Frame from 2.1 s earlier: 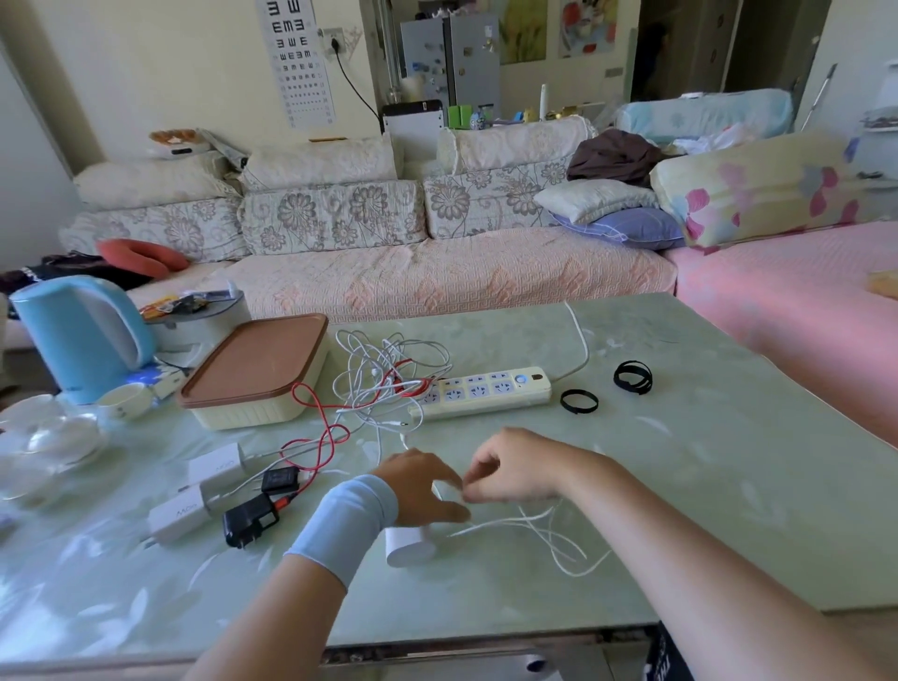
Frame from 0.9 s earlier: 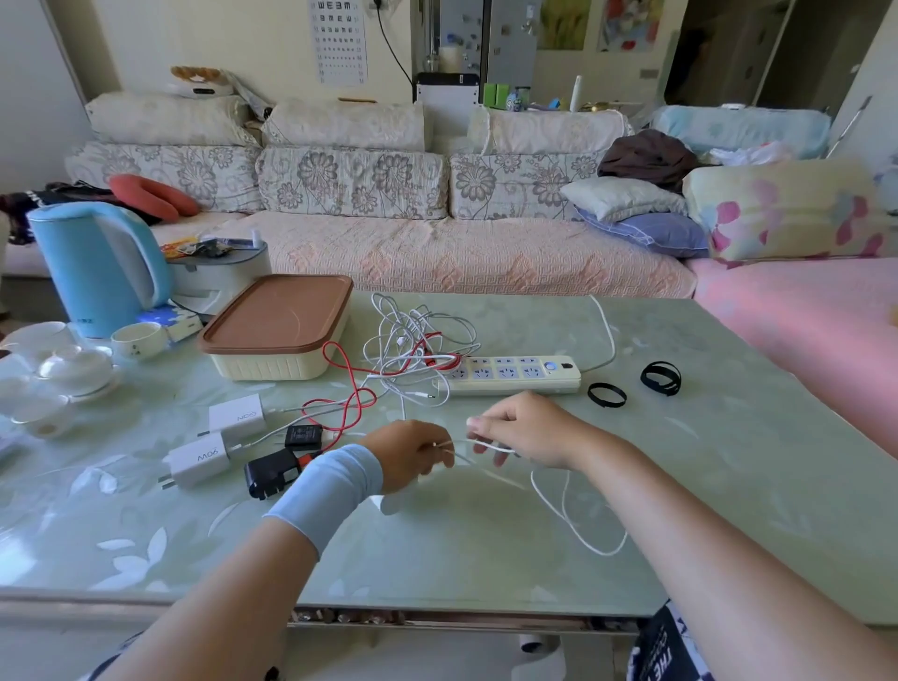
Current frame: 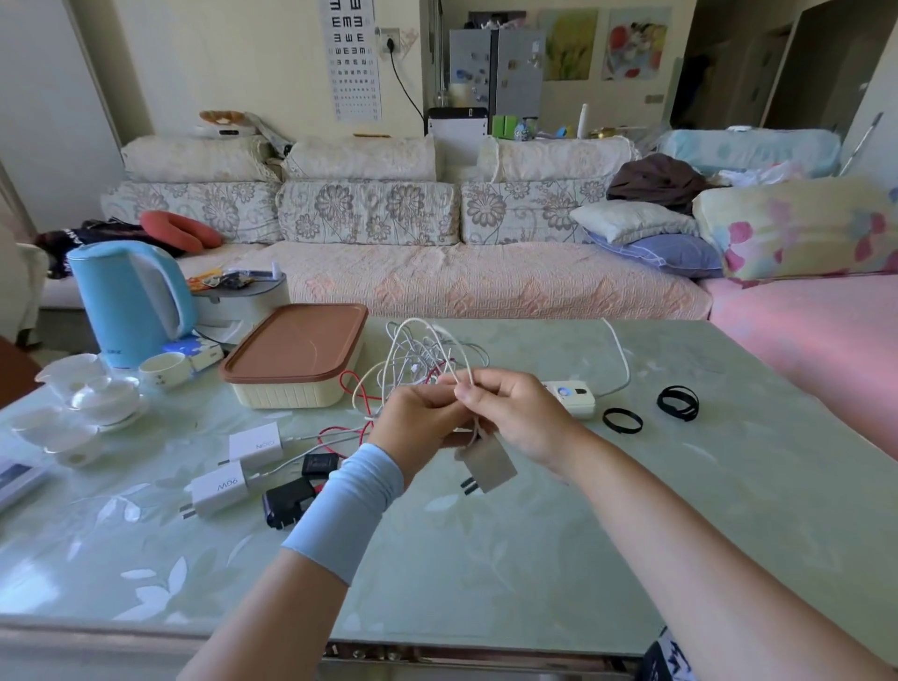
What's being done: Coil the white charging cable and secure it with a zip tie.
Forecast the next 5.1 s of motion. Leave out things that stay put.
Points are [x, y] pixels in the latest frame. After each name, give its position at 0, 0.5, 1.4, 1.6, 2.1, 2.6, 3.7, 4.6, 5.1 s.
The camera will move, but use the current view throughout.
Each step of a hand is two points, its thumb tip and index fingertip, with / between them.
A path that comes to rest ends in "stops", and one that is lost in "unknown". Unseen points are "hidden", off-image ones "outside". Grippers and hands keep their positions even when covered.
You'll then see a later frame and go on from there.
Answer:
white charging cable with rounded white plug: [477, 442] [523, 435] [500, 471] [545, 482] [569, 499] [574, 498] [511, 429] [527, 430] [505, 431]
left hand: [480, 399]/[489, 406] [455, 369]/[445, 316] [438, 340]/[451, 336] [440, 347]/[457, 355] [454, 378]/[438, 408] [467, 389]/[439, 408] [468, 432]/[497, 412] [479, 349]/[489, 373] [478, 350]/[463, 365]
right hand: [459, 389]/[440, 383] [499, 358]/[490, 384] [433, 439]/[441, 444] [462, 453]/[482, 468] [503, 474]/[541, 488] [507, 463]/[549, 479] [506, 421]/[517, 444] [481, 422]/[495, 442] [478, 440]/[497, 458]

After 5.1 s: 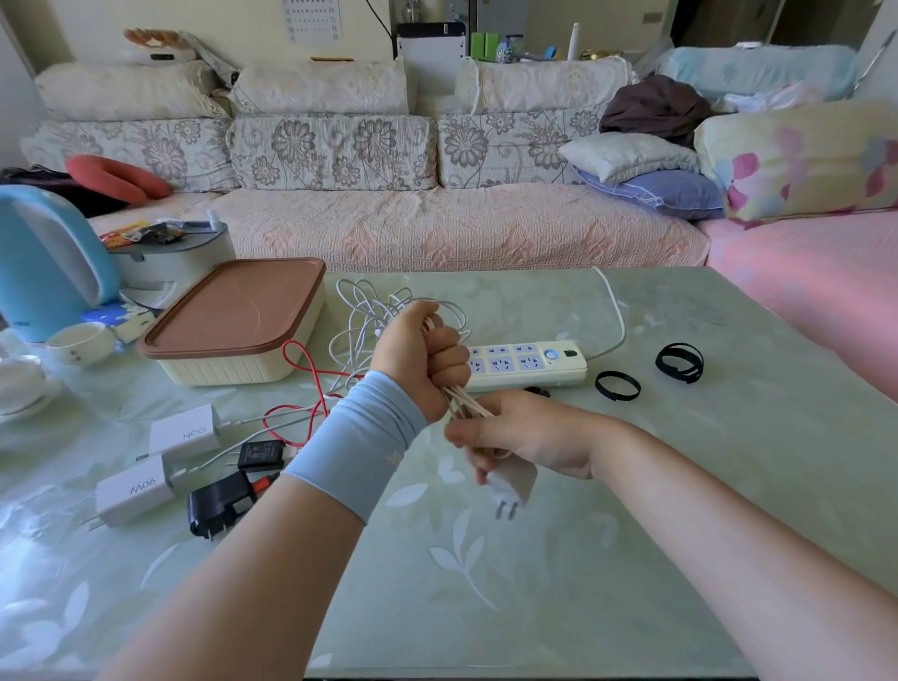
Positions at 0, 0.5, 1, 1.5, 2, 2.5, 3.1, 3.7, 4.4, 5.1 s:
white charging cable with rounded white plug: [477, 414] [495, 398] [443, 380] [435, 399] [436, 411] [435, 434] [455, 427] [462, 406] [491, 411] [492, 420]
black cable tie strap: [536, 392] [536, 392] [536, 392] [492, 386] [488, 360] [497, 379] [485, 371] [483, 375] [502, 392] [499, 402]
left hand: [443, 311]/[422, 333] [478, 340]/[511, 372] [442, 318]/[453, 342] [448, 342]/[452, 357] [478, 358]/[472, 378] [492, 382]/[473, 404] [490, 370]/[494, 389] [467, 341]/[484, 379] [506, 385]/[482, 418] [494, 387]/[488, 418]
right hand: [442, 427]/[466, 450] [464, 381]/[479, 413] [550, 384]/[532, 376] [498, 384]/[499, 393] [503, 370]/[505, 379] [508, 374]/[509, 396] [482, 367]/[484, 371] [494, 393]/[491, 395] [543, 374]/[513, 383] [499, 393]/[507, 391]

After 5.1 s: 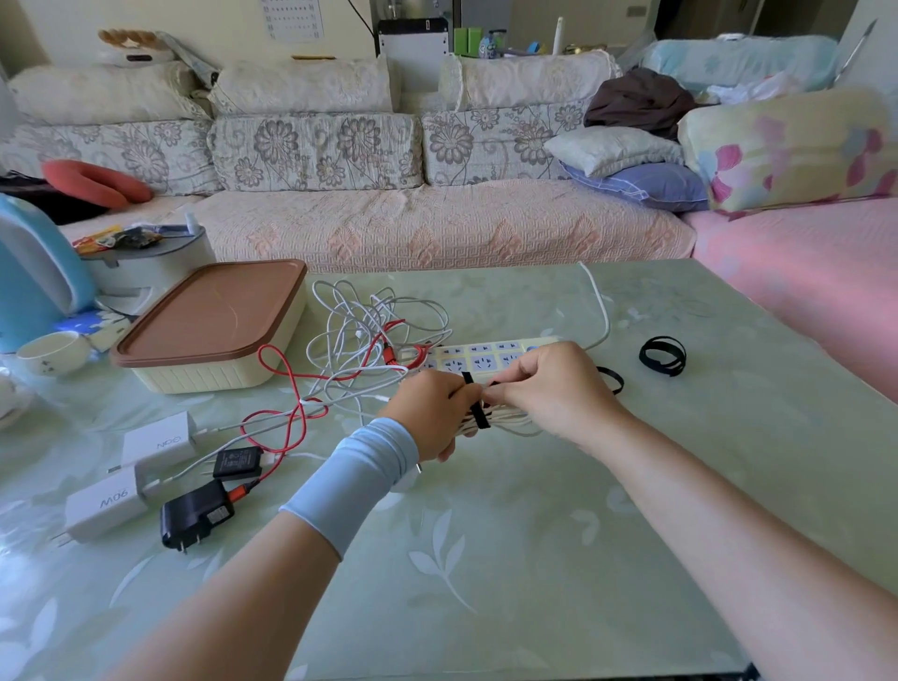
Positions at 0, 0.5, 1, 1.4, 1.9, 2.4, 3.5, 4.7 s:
white charging cable with rounded white plug: [470, 420] [443, 414] [434, 408] [455, 416] [448, 426] [459, 430] [451, 419] [446, 419]
black cable tie strap: [476, 402] [446, 394] [441, 386] [466, 402] [471, 389] stops
left hand: [472, 387]/[466, 419] [435, 398]/[447, 410] [434, 370]/[440, 390] [444, 395]/[454, 404] [474, 381]/[478, 395] [489, 397]/[484, 418] [482, 384]/[479, 395] [470, 383]/[479, 415]
right hand: [477, 392]/[485, 391] [452, 400]/[462, 399] [449, 402]/[448, 397] [473, 409]/[472, 404] [485, 392]/[485, 387] [487, 417]/[493, 435] [481, 404]/[516, 376] [479, 400]/[482, 389]

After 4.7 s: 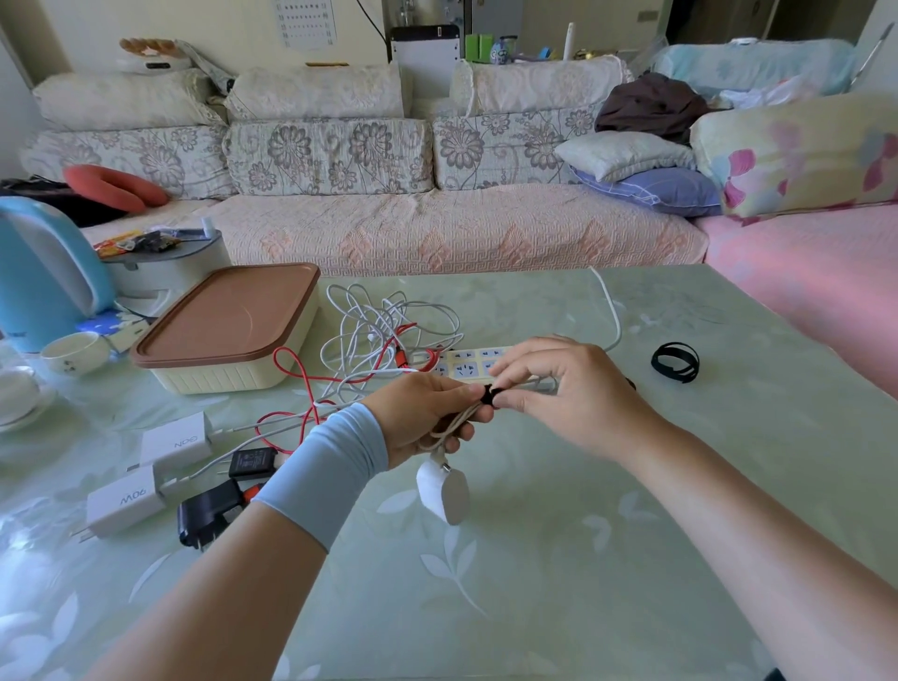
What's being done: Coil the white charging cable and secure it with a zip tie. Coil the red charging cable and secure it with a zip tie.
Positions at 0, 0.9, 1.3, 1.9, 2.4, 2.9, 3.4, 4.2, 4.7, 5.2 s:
white charging cable with rounded white plug: [459, 423] [456, 425] [453, 417] [316, 397] [58, 533] [33, 589] outside stops
red charging cable with black plug: [312, 407] [312, 407] [312, 407] [312, 407] [312, 407] [312, 407] [93, 513] [317, 521] [469, 449] [494, 457]
black cable tie strap: [490, 396] [488, 403] [491, 398] [292, 351] [11, 496] hidden hidden outside stops
left hand: [483, 388]/[492, 419] [480, 397]/[492, 428] [480, 411]/[485, 425] [319, 377]/[317, 368] [43, 505]/outside [9, 560]/[14, 519] [7, 549]/[78, 489] [368, 555]/[368, 539] [413, 454]/[429, 423] [468, 437]/[475, 437]
right hand: [492, 404]/[496, 394] [484, 415]/[469, 395] [484, 407]/[477, 401] [339, 469]/[352, 429] [94, 567]/[116, 518] [54, 608]/[81, 540] [167, 496]/[139, 499] [384, 482]/[366, 455] [547, 448]/[517, 436] [496, 430]/[487, 451]

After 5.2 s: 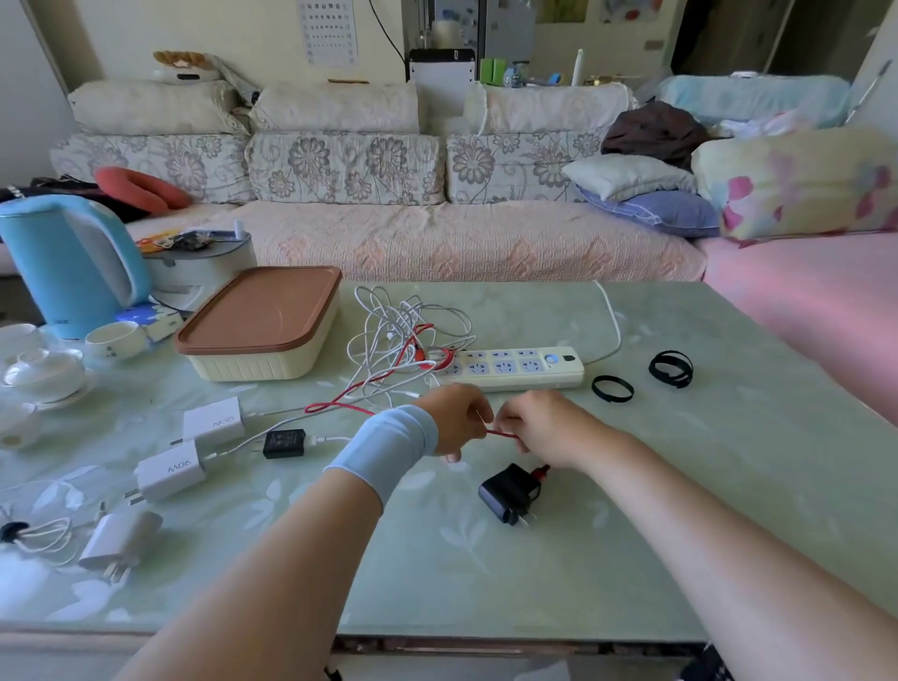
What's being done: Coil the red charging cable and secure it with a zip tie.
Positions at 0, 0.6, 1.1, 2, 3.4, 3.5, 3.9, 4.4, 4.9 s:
red charging cable with black plug: [508, 438] [574, 452] [581, 428] [584, 441] [558, 431] [559, 432] [573, 461] [569, 449] [534, 439]
left hand: [482, 424]/[488, 425] [482, 382]/[461, 387] [484, 395]/[461, 409] [460, 392]/[433, 394] [443, 355]/[469, 345] [449, 372]/[469, 358] [514, 400]/[528, 392] [537, 462]/[547, 422] [362, 252]/[365, 256]
right hand: [508, 420]/[499, 438] [486, 394]/[479, 418] [489, 413]/[446, 377] [483, 369]/[514, 399] [537, 338]/[525, 362] [542, 361]/[528, 379] [581, 415]/[554, 416] [562, 439]/[537, 432] [572, 491]/[577, 495]

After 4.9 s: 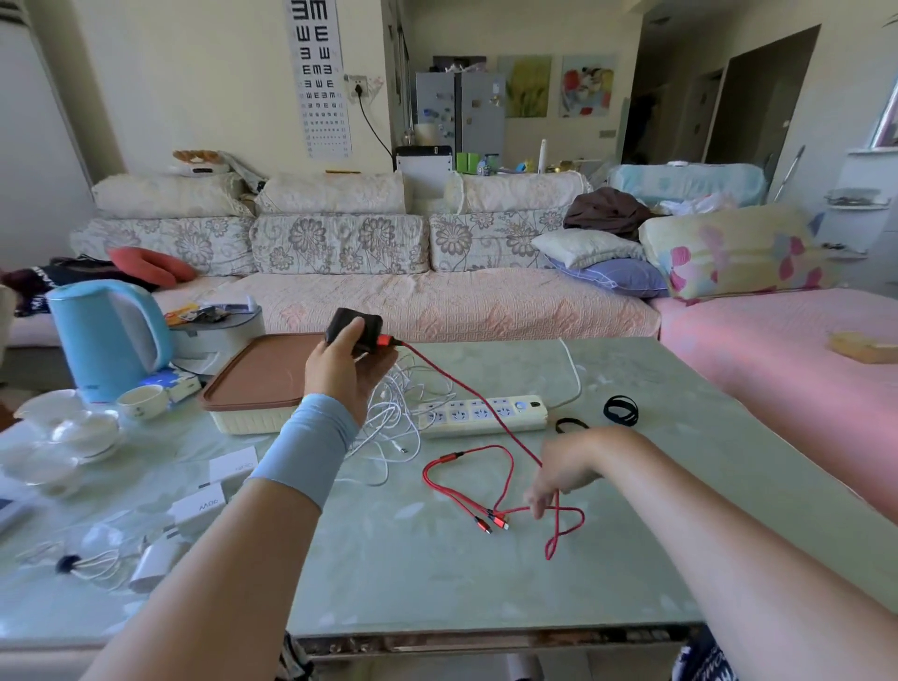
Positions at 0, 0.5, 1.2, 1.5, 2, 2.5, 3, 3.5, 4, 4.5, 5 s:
red charging cable with black plug: [498, 463] [491, 502] [498, 522] [498, 522] [498, 522] [498, 522] [498, 522] [498, 522] [498, 522] [487, 520] [473, 520]
black cable tie strap: [620, 413] [620, 413] [620, 413] [610, 412] [594, 410] [537, 418] [506, 408] [535, 431] [559, 434] stops
black cable tie strap: [620, 407] [620, 407] [620, 407] [610, 407] [594, 405] [538, 414] [543, 394] [566, 402] [554, 387] [490, 436] [479, 458]
left hand: [366, 327]/[368, 329] [383, 482]/[370, 494] [462, 444]/[459, 446] [540, 425]/[550, 417] [553, 426]/[566, 424] [538, 393]/[535, 394] [484, 407]/[498, 393] [521, 412]/[536, 408] [516, 411]/[532, 401] [430, 466]/[451, 463] [410, 481]/[399, 478]
right hand: [529, 503]/[535, 509] [512, 511]/[526, 516] [534, 434]/[519, 444] [605, 425]/[588, 413] [601, 420]/[588, 418] [542, 414]/[539, 400] [561, 399]/[562, 382] [581, 402]/[570, 386] [563, 397]/[556, 381] [498, 445]/[484, 441] [493, 448]/[467, 449]

